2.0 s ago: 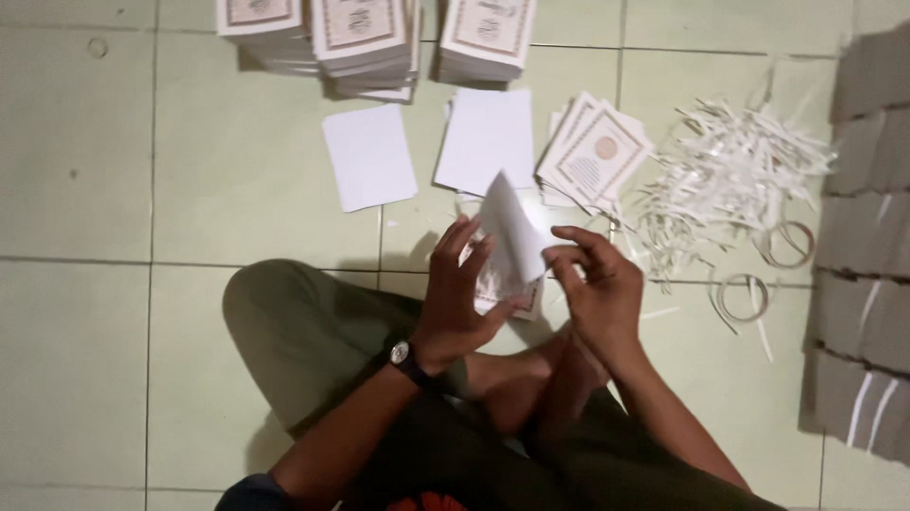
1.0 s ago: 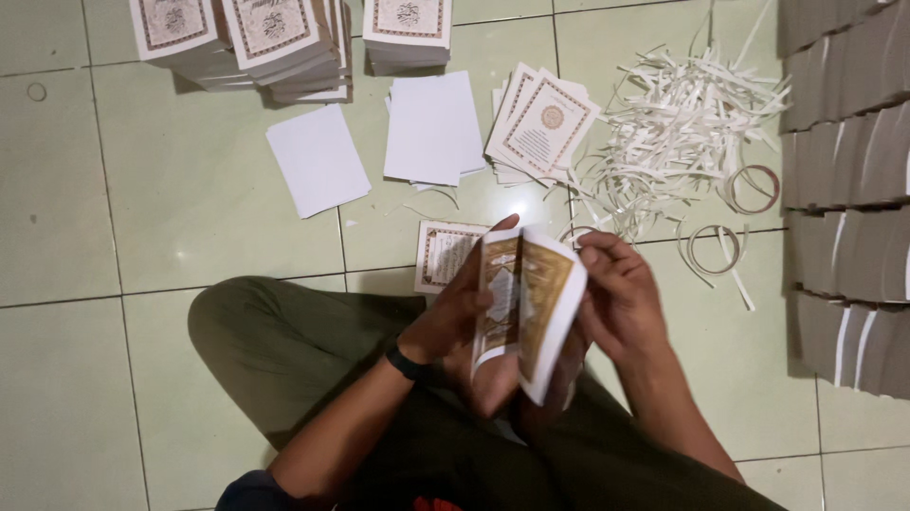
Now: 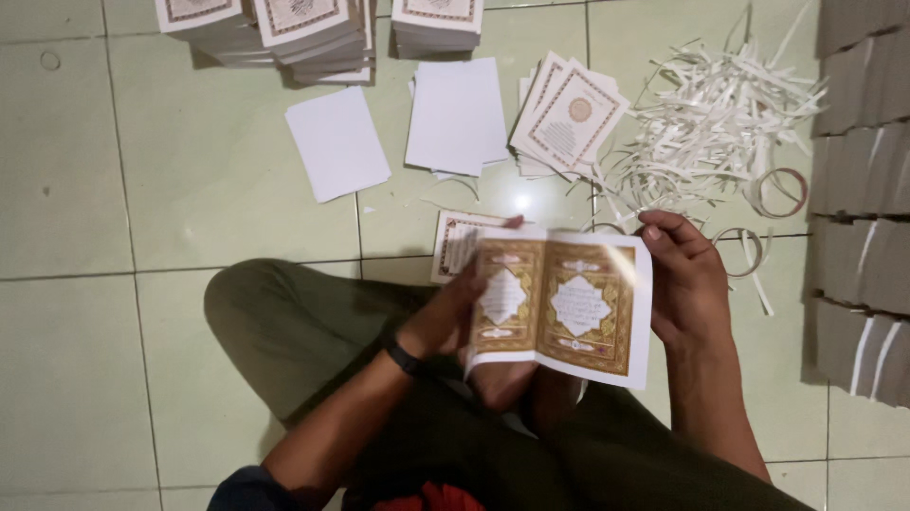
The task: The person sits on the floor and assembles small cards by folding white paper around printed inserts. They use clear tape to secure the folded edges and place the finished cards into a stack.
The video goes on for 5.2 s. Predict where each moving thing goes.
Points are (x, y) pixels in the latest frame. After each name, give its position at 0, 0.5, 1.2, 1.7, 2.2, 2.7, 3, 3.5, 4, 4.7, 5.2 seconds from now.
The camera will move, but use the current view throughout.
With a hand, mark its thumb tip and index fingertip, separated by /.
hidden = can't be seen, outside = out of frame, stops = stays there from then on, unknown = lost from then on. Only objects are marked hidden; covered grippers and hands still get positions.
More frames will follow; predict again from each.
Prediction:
folded white sheet with gold ornamental print inside: (555, 305) (539, 342) (544, 319) (546, 319) (484, 279) (529, 296) (539, 278) (563, 288) (501, 334) (484, 308) (481, 262)
left hand: (494, 277)/(518, 228) (493, 302)/(515, 288) (488, 294)/(517, 242) (487, 294)/(515, 244) (462, 255)/(453, 234) (480, 310)/(489, 256) (480, 272)/(494, 279) (507, 310)/(523, 311) (473, 320)/(479, 289) (431, 274)/(446, 248) (444, 238)/(438, 232)
right hand: (642, 239)/(639, 223) (599, 274)/(596, 262) (616, 253)/(611, 243) (618, 252)/(613, 242) (577, 300)/(560, 251) (568, 301)/(581, 233) (576, 290)/(618, 213) (616, 260)/(653, 213) (524, 303)/(512, 265) (522, 289)/(536, 271) (525, 246)/(534, 233)

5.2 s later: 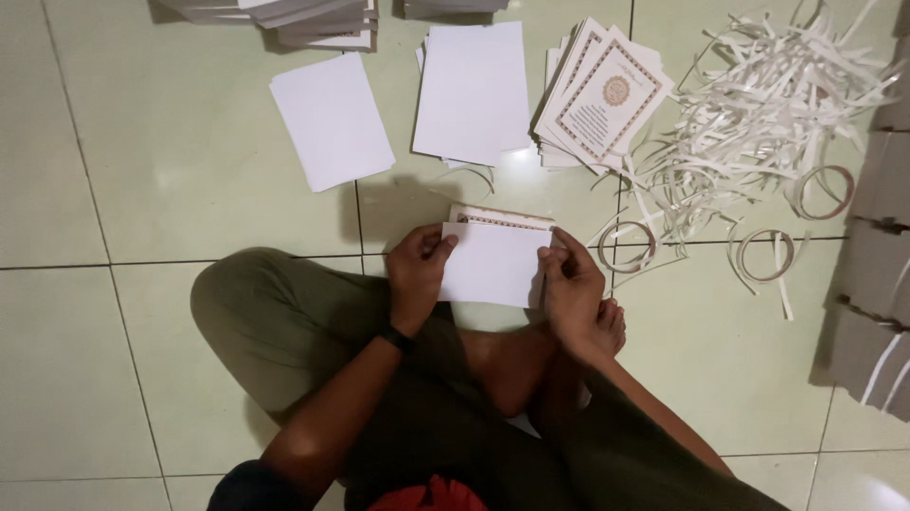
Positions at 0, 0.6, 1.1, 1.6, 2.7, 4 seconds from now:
left hand: (455, 236)/(447, 227) (449, 226)/(446, 211) stops

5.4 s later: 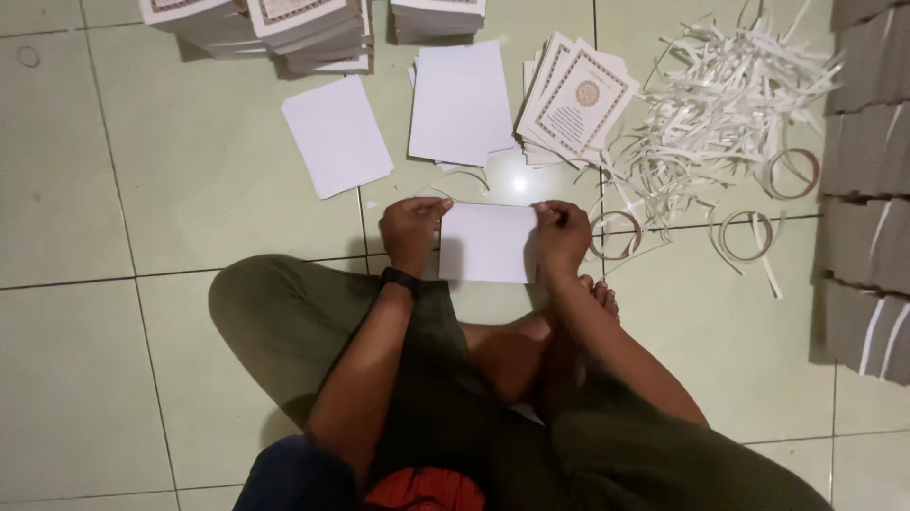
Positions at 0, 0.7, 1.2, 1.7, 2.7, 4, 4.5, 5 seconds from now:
folded white sheet with gold ornamental print inside: (489, 243) (521, 234) hidden hidden hidden hidden hidden hidden
small booklet with brown patterned border: hidden (511, 225) (521, 289) (527, 305) (531, 297) (536, 279) stops
left hand: (451, 200)/(441, 203) (512, 228)/(498, 203) (522, 271)/(511, 239) (534, 287)/(524, 259) (538, 287)/(524, 250) (537, 302)/(523, 250) stops
right hand: (536, 208)/(546, 209) (514, 249)/(548, 211) (537, 254)/(532, 244) (542, 265)/(538, 257) (553, 270)/(556, 272) (555, 271)/(554, 282) (548, 276)/(551, 277) (556, 271)/(557, 279)

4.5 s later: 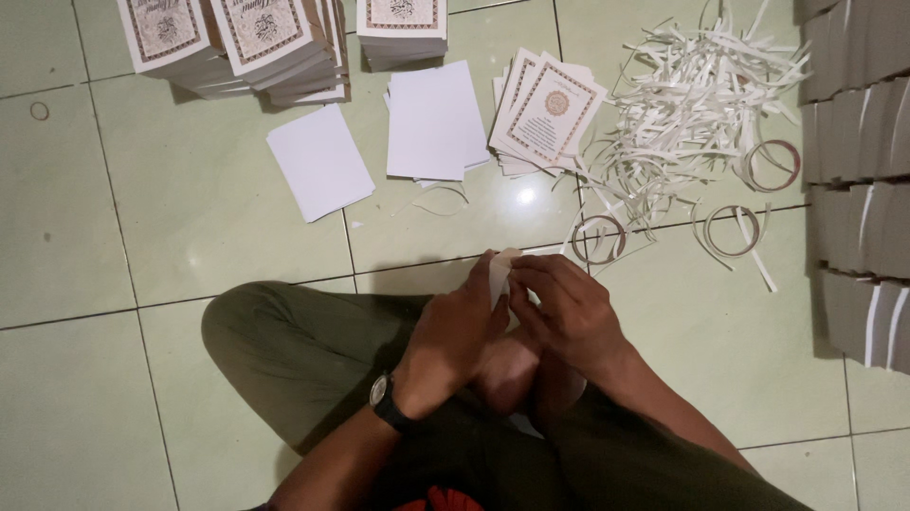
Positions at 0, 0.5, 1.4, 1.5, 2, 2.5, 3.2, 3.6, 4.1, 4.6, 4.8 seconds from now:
left hand: (501, 298)/(489, 256) (503, 304)/(491, 258) (505, 309)/(490, 251) (501, 310)/(490, 252) (503, 300)/(490, 251) (503, 302)/(493, 249) (517, 306)/(510, 254) (502, 302)/(493, 257) (506, 310)/(494, 259) (511, 301)/(493, 253) (516, 312)/(479, 250)

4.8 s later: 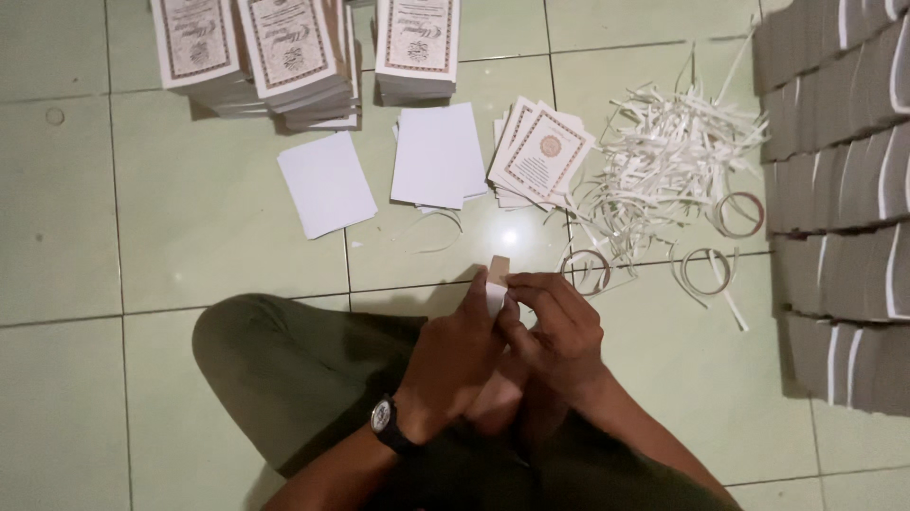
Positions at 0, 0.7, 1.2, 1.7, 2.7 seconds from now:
small booklet with brown patterned border: (496, 288) (501, 325) (457, 284) (449, 280) (449, 280)
curved strip of white tape backing: (446, 214) (446, 214) (446, 214) (436, 232) hidden
left hand: (511, 329)/(478, 270) (495, 349)/(477, 289) (431, 261)/(430, 242) (411, 233)/(409, 223) (509, 214)/(514, 202)
right hand: (515, 297)/(511, 297) (531, 327)/(526, 329) (696, 239)/(689, 248) (632, 288)/(635, 301) (575, 219)/(576, 208)

